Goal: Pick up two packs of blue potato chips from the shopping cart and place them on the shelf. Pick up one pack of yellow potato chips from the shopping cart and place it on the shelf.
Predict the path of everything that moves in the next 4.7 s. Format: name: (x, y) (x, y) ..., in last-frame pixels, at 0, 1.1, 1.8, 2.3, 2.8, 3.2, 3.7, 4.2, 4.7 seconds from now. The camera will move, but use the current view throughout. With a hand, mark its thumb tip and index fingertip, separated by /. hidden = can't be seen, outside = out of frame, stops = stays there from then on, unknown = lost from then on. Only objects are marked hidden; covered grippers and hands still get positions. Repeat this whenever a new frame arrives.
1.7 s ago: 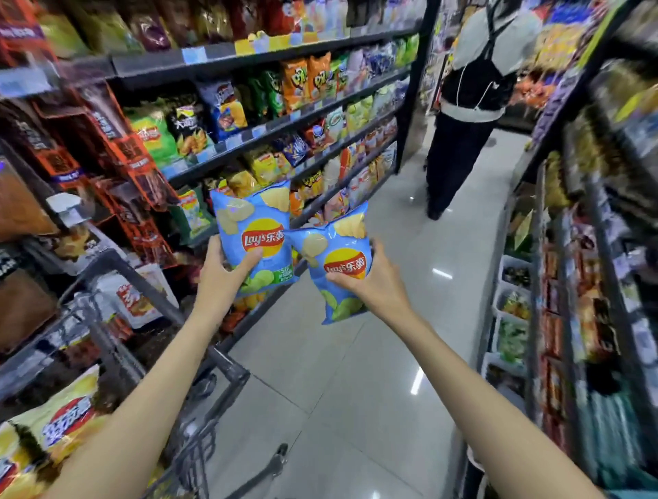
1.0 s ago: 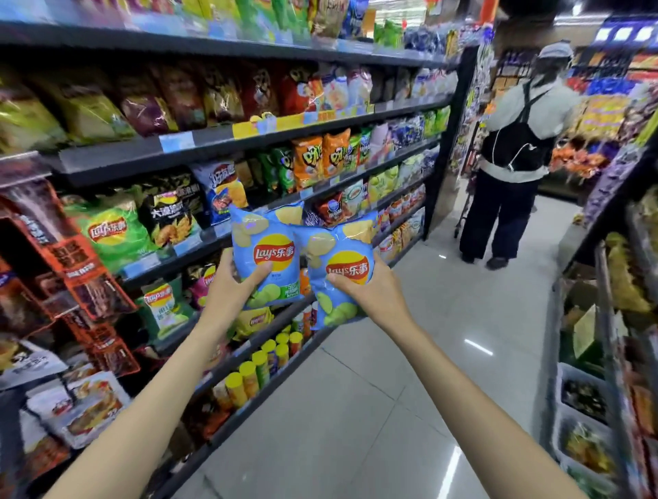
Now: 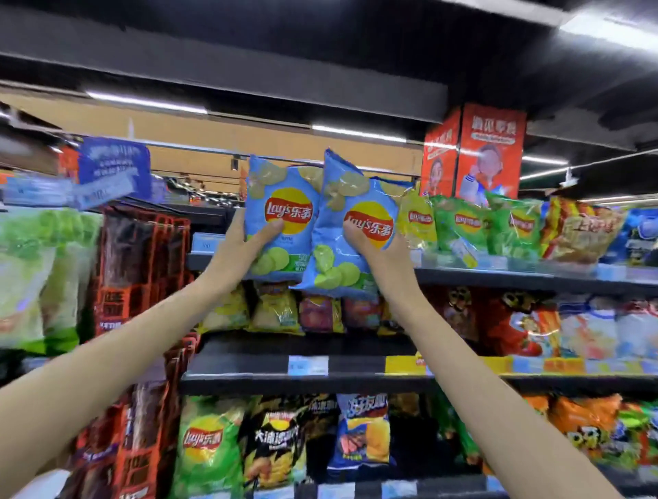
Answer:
blue Lay's lime chip bag: (283, 221) (268, 208) hidden hidden hidden hidden hidden hidden hidden
blue Lay's lime chip bag: (353, 230) (303, 177) (265, 203) (272, 206) (289, 220) (289, 220) hidden hidden hidden
left hand: (280, 218)/(269, 204) (273, 211)/(265, 221) (267, 190)/(262, 189) (267, 201)/(255, 191) (190, 318)/(196, 285) outside unknown
right hand: (343, 225)/(352, 221) (297, 167)/(312, 165) (262, 203)/(273, 200) (282, 231)/(301, 199) (248, 331)/(252, 307) outside unknown

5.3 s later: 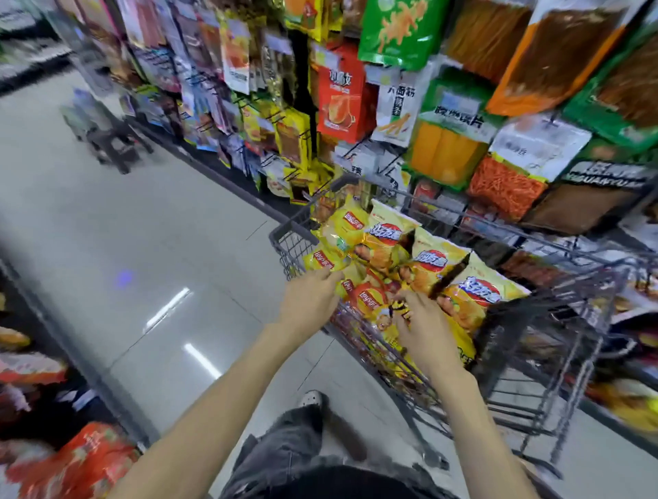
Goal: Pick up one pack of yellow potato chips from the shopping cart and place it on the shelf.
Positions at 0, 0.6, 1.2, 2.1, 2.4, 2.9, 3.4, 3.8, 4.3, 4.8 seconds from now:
yellow Ya! Tudou chip bag: (389, 323) (389, 323) (402, 320) (393, 313) (393, 296) (416, 265) (583, 385) outside hidden hidden
left hand: (333, 294)/(339, 277) (381, 293)/(392, 283) (390, 317)/(384, 298) (371, 314)/(373, 296) (373, 295)/(378, 279) (395, 256)/(413, 237) (536, 360)/(569, 328) outside unknown
right hand: (396, 315)/(398, 299) (444, 344)/(450, 331) (433, 339)/(434, 329) (417, 303)/(412, 323) (415, 291)/(419, 312) (451, 276)/(461, 301) outside/(654, 431) outside unknown

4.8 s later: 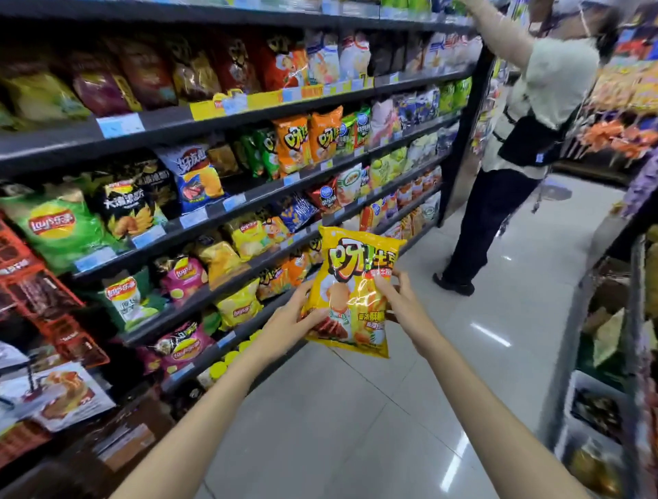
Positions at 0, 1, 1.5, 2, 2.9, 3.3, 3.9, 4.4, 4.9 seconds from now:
yellow Ya! Tudou chip bag: (353, 290) (283, 182) (254, 161) (242, 165) (234, 160) (232, 164) (237, 158) (237, 158) hidden
left hand: (333, 306)/(326, 277) (278, 191)/(260, 187) (248, 163)/(231, 164) (234, 174)/(219, 167) (230, 169)/(225, 177) (226, 174)/(219, 180) (235, 179)/(225, 169) (206, 274)/(191, 267) (198, 495)/outside
right hand: (377, 275)/(383, 269) (294, 168)/(295, 168) (262, 161)/(260, 156) (253, 172)/(250, 160) (246, 164)/(244, 156) (247, 170)/(241, 156) (246, 176)/(238, 167) (222, 247)/(207, 241) (211, 423)/(183, 430)

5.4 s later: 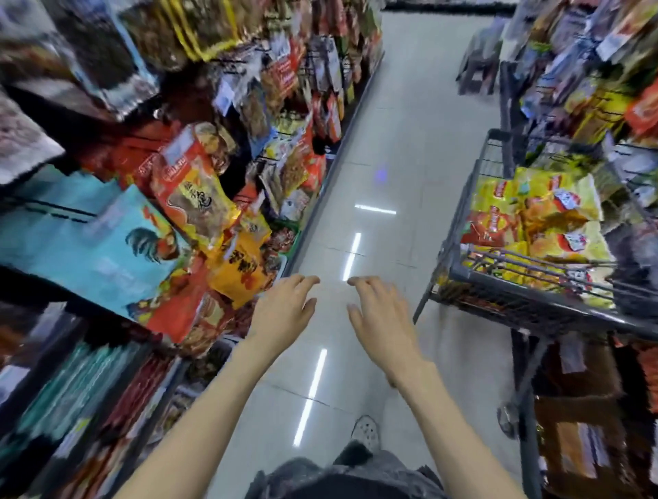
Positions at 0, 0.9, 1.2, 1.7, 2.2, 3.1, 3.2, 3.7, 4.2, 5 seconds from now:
yellow Ya! Tudou chip bag: (496, 263) (496, 263) (496, 263) (496, 263) (496, 263) (488, 261) (490, 261) (500, 247) (526, 204) (532, 170)
left hand: (314, 299)/(317, 279) (357, 130)/(364, 124) (431, 132)/(441, 131) (519, 151)/(532, 155) (521, 188)/(533, 199) (463, 254)/(488, 255) (467, 253)/(489, 255) (498, 228)/(511, 233) (521, 180)/(543, 190) (526, 136)/(570, 159)
right hand: (353, 302)/(353, 280) (383, 143)/(388, 137) (455, 147)/(465, 142) (544, 175)/(556, 178) (507, 226)/(514, 234) (479, 257)/(492, 274) (480, 257)/(494, 275) (508, 248)/(503, 272) (528, 203)/(533, 229) (507, 155)/(514, 173)

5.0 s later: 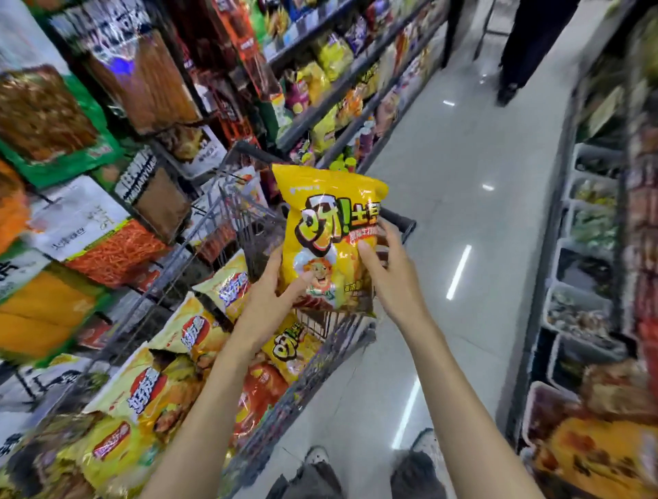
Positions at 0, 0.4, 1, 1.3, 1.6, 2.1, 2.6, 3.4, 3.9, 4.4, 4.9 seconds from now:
yellow Ya! Tudou chip bag: (329, 239) (538, 198) (567, 102) (545, 42) (507, 12) outside outside outside stops
left hand: (312, 271)/(286, 235) (511, 218)/(501, 190) (557, 103)/(545, 94) (523, 53)/(520, 36) (498, 14)/(480, 13) outside outside outside outside outside outside
right hand: (361, 241)/(369, 218) (570, 192)/(567, 181) (589, 91)/(589, 89) (563, 28)/(567, 24) (522, 1)/outside outside outside outside outside outside outside

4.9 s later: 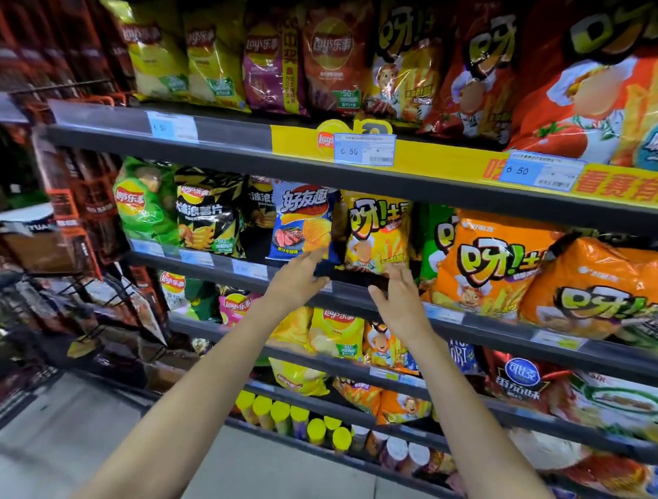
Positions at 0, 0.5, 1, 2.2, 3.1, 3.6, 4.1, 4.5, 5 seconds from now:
left hand: (324, 281)/(323, 249) (96, 463)/(105, 426) outside outside outside outside outside outside outside
right hand: (368, 286)/(384, 263) (167, 429)/(178, 395) outside outside outside outside outside outside outside

